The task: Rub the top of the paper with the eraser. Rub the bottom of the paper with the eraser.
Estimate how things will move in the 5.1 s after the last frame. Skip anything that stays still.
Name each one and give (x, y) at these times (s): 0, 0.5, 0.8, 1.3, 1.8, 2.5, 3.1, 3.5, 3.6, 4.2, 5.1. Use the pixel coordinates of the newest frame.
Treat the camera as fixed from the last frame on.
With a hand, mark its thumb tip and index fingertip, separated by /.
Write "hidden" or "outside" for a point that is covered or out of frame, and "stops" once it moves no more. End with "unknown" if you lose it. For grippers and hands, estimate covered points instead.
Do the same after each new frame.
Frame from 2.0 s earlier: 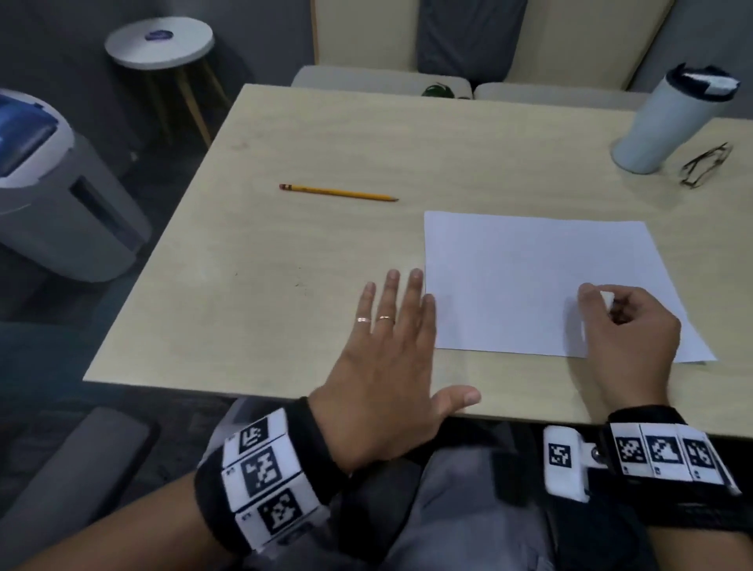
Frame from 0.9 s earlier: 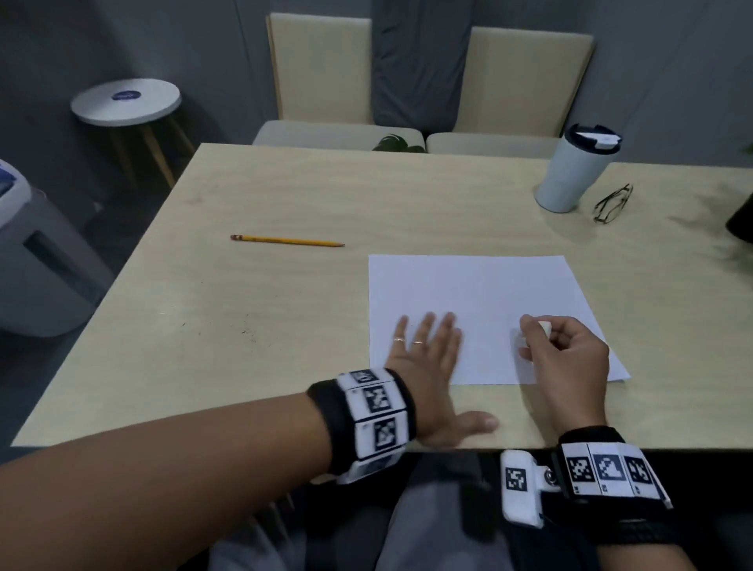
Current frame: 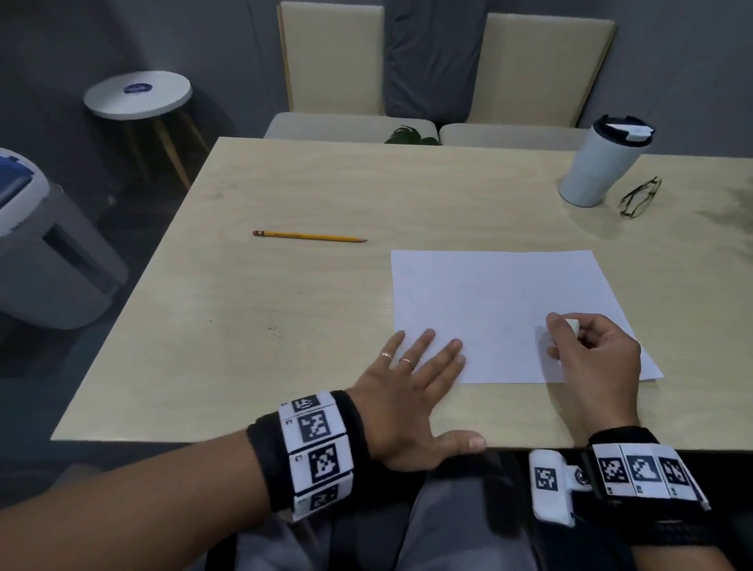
small white eraser: (571, 327) (570, 328) (566, 326) (565, 328) (565, 328) (562, 328) (562, 327) (564, 328) (561, 327) (596, 340) (544, 365)
left hand: (476, 440)/(460, 352) (402, 457)/(390, 364) (476, 414)/(458, 325) (469, 401)/(442, 316) (409, 419)/(390, 332) (390, 461)/(385, 369) (336, 396)/(307, 330) (390, 413)/(373, 332) (384, 392)/(345, 315) (438, 448)/(405, 391) (477, 446)/(444, 357)
right hand: (555, 311)/(557, 320) (551, 313)/(553, 319) (548, 311)/(551, 318) (548, 314)/(551, 322) (548, 311)/(552, 321) (542, 313)/(545, 318) (544, 313)/(547, 323) (566, 317)/(566, 330) (558, 315)/(562, 327) (578, 334)/(578, 336) (529, 367)/(532, 371)

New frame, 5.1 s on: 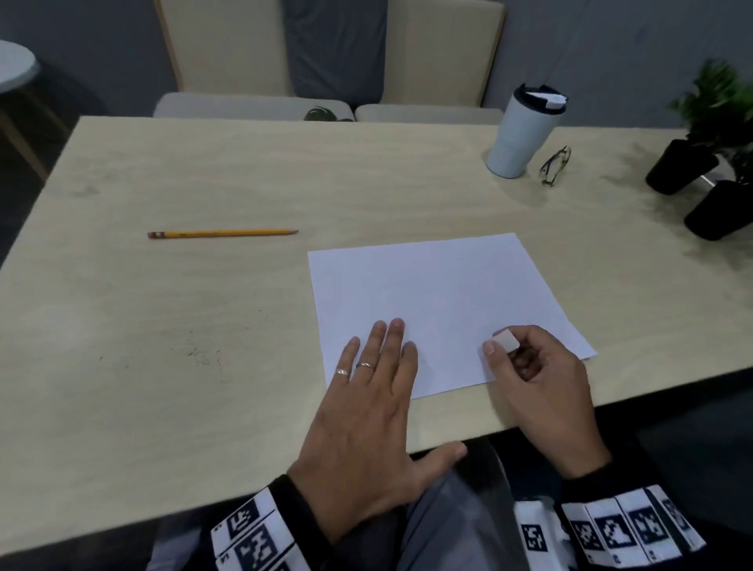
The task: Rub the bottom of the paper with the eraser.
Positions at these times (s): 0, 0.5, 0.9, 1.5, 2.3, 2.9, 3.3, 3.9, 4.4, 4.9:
small white eraser: (506, 341) (489, 352) (488, 360) (476, 355) (487, 332) (479, 332) (490, 332) (497, 339) (491, 362) (474, 372)
left hand: (456, 442)/(404, 351) (408, 375)/(399, 334) (410, 375)/(396, 317) stops
right hand: (492, 346)/(495, 349) (474, 359)/(481, 365) (472, 367)/(491, 393) (461, 358)/(478, 383) (475, 335)/(493, 361) (464, 336)/(478, 357) (476, 335)/(491, 359) (484, 344)/(499, 366) (475, 369)/(491, 386) (459, 373)/(472, 394)

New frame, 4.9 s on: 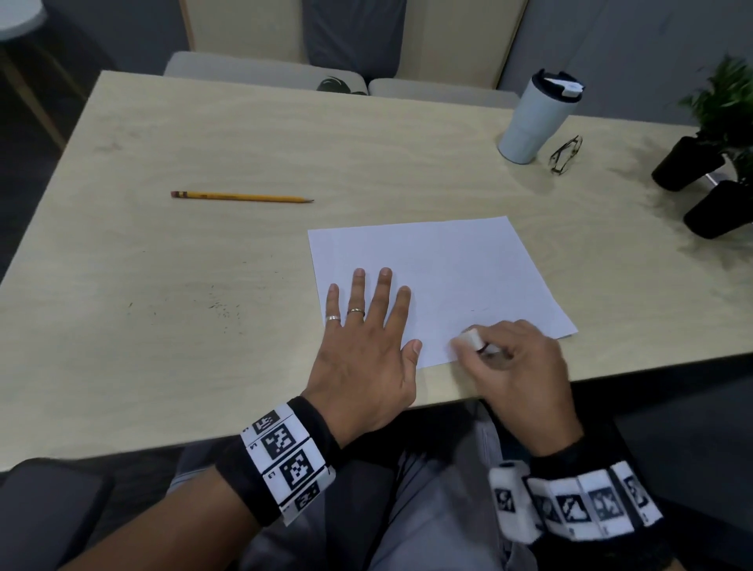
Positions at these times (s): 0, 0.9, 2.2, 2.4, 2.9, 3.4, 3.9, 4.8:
small white eraser: (472, 340) (477, 316) (518, 305) (514, 306) (537, 302) (534, 304) (529, 304) (525, 306)
white sheet of paper: (427, 288) (427, 288) (427, 288) (429, 289) (444, 279) stops
left hand: (411, 340)/(400, 287) (413, 338)/(400, 285) (410, 340)/(398, 287) (419, 337)/(399, 282) (525, 397)/(469, 306) (450, 363)/(381, 296) (451, 352)/(389, 284) (417, 357)/(384, 288)
right hand: (458, 341)/(468, 360) (467, 319)/(477, 339) (502, 308)/(506, 308) (504, 308)/(500, 299) (526, 294)/(519, 294) (522, 299)/(517, 293) (517, 300)/(515, 294) (508, 301)/(512, 298)

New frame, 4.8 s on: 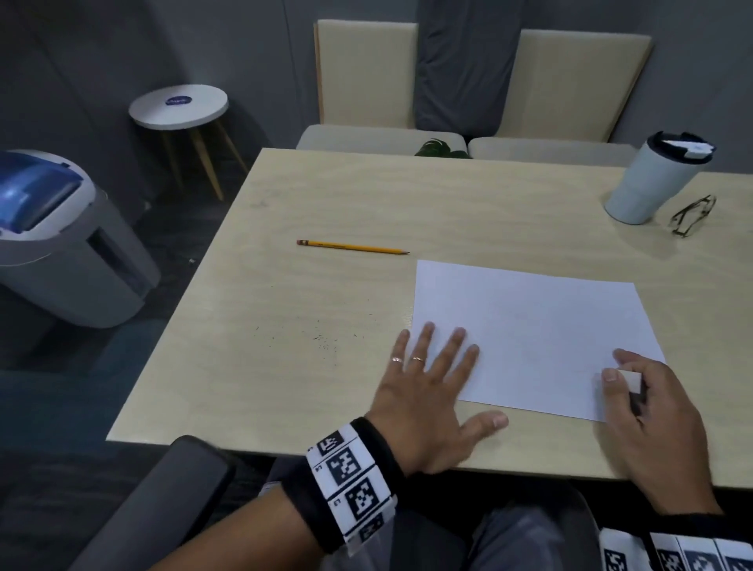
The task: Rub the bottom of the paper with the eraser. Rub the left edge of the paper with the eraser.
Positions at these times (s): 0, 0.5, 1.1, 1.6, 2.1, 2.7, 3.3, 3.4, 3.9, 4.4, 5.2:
small white eraser: (631, 381) (630, 381) (646, 380) (627, 405) (589, 402) (599, 415) (585, 399) (613, 396) (578, 389) (610, 377) (586, 404)
white sheet of paper: (535, 337) (535, 337) (535, 337) (510, 336) stops
left hand: (498, 416)/(469, 341) (514, 409)/(472, 333) (533, 425)/(498, 345) (504, 420)/(506, 395) (517, 412)/(512, 354) stops
right hand: (609, 373)/(614, 370) (614, 376)/(613, 369) (625, 367)/(622, 363) (607, 407)/(609, 406) (572, 410)/(579, 422) (582, 420)/(587, 431) (569, 405)/(581, 423) (599, 398)/(611, 418) (562, 395)/(569, 409) (597, 381)/(606, 399) (569, 411)/(572, 419)

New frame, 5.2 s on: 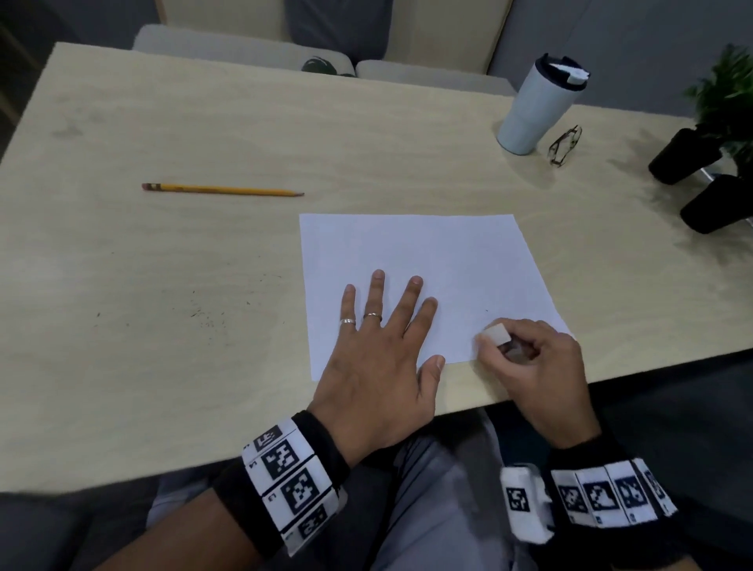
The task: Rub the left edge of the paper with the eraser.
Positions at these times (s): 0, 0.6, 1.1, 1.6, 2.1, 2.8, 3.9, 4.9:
small white eraser: (497, 336) (498, 346) (504, 325) (512, 309) (544, 293) (575, 314) (569, 320) (568, 317)
white sheet of paper: (427, 284) (427, 284) (427, 284) (427, 284) (427, 284) (473, 279) (482, 275) (482, 275)
left hand: (436, 357)/(426, 300) (436, 357)/(424, 299) (436, 358)/(425, 300) (437, 359)/(425, 300) (434, 358)/(423, 305) (593, 419)/(549, 324) (404, 337)/(323, 276) (480, 408)/(464, 329)
right hand: (481, 345)/(485, 353) (482, 353)/(484, 356) (490, 333)/(492, 338) (497, 315)/(497, 324) (531, 292)/(527, 288) (569, 311)/(560, 308) (562, 316)/(557, 311) (561, 321)/(560, 306)

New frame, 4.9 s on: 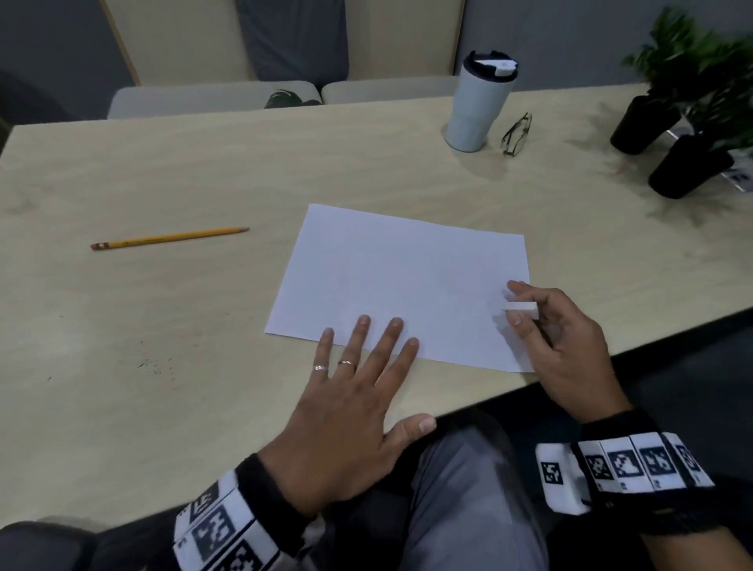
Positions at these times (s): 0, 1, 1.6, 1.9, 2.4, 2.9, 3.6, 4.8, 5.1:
small white eraser: (522, 310) (522, 315) (511, 309) (482, 326) (502, 319) (505, 310) (494, 296) (496, 296) (501, 304)
white sheet of paper: (411, 283) (394, 292) (372, 311) stops
left hand: (432, 418)/(413, 339) (436, 404)/(426, 357) (376, 384)/(411, 351) (438, 403)/(427, 332) stops
right hand: (516, 315)/(513, 299) (509, 324)/(514, 308) (502, 321)/(501, 315) (470, 335)/(471, 325) (495, 325)/(493, 330) (494, 319)/(495, 324) (486, 301)/(487, 310) (488, 302)/(485, 302) (492, 311)/(490, 312)

